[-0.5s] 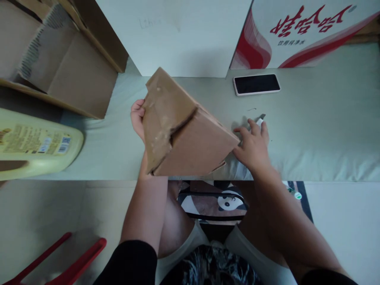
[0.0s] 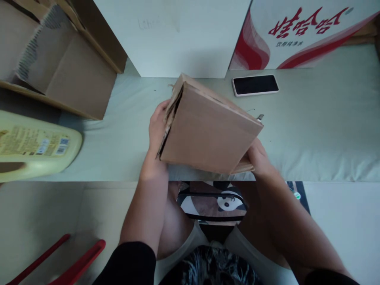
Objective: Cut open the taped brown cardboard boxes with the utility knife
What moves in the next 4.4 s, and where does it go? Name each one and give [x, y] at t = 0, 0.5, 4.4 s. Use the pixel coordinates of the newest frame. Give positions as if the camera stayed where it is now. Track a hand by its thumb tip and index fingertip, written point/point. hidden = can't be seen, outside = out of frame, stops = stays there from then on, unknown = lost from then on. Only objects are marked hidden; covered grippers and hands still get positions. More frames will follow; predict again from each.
small taped brown cardboard box: [208, 128] [209, 106] [224, 147]
right hand: [242, 138]/[227, 134] [253, 133]/[256, 114] [257, 130]/[253, 128]

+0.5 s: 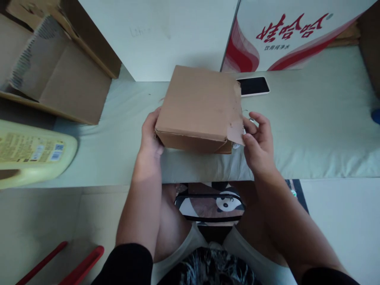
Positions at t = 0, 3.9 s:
small taped brown cardboard box: [199, 109] [214, 149]
left hand: [156, 105]/[167, 111] [158, 106]/[172, 119]
right hand: [243, 135]/[247, 116] [247, 131]/[245, 129]

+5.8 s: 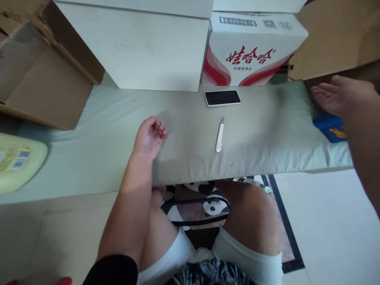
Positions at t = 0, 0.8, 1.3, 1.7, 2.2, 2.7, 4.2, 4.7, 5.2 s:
small taped brown cardboard box: [42, 83] [42, 83] [42, 83] [57, 86] [174, 126] [185, 136] [176, 131] [198, 100] [177, 137]
left hand: [156, 114]/[155, 127] [97, 113]/[107, 131] [41, 131]/[62, 143] [37, 147]/[48, 153] [27, 128]/[70, 129] [94, 112]/[140, 110] [121, 114]/[131, 108] [157, 120]/[166, 139] unknown

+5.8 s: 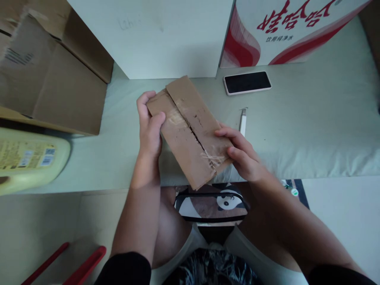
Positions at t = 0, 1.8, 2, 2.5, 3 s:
white utility knife: [243, 127] [257, 195] [243, 206] [250, 205] [256, 199]
left hand: [164, 110]/[154, 96] [165, 117]/[156, 97] [165, 118]/[155, 97] [164, 116]/[156, 96] [164, 114]/[156, 98]
right hand: [226, 150]/[211, 137] [253, 197]/[239, 197] [240, 206]/[231, 198] [243, 197]/[231, 201] [249, 196]/[236, 197]

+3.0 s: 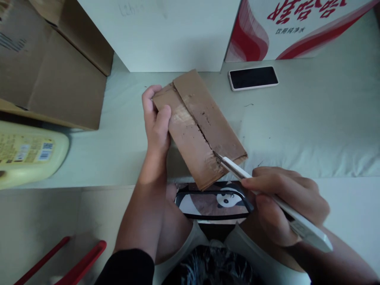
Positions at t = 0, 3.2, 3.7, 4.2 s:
white utility knife: [272, 200] [302, 216] [319, 178] [331, 149]
left hand: [168, 108]/[159, 91] [167, 103]/[159, 91] [165, 101]/[160, 92] [169, 106]/[160, 92]
right hand: [258, 195]/[245, 197] [287, 209]/[266, 216] unknown

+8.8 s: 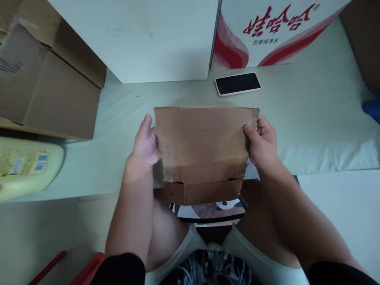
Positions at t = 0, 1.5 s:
small taped brown cardboard box: [205, 152] outside
left hand: [159, 114]/[169, 124] [145, 116]/[161, 119]
right hand: [244, 124]/[242, 117] outside

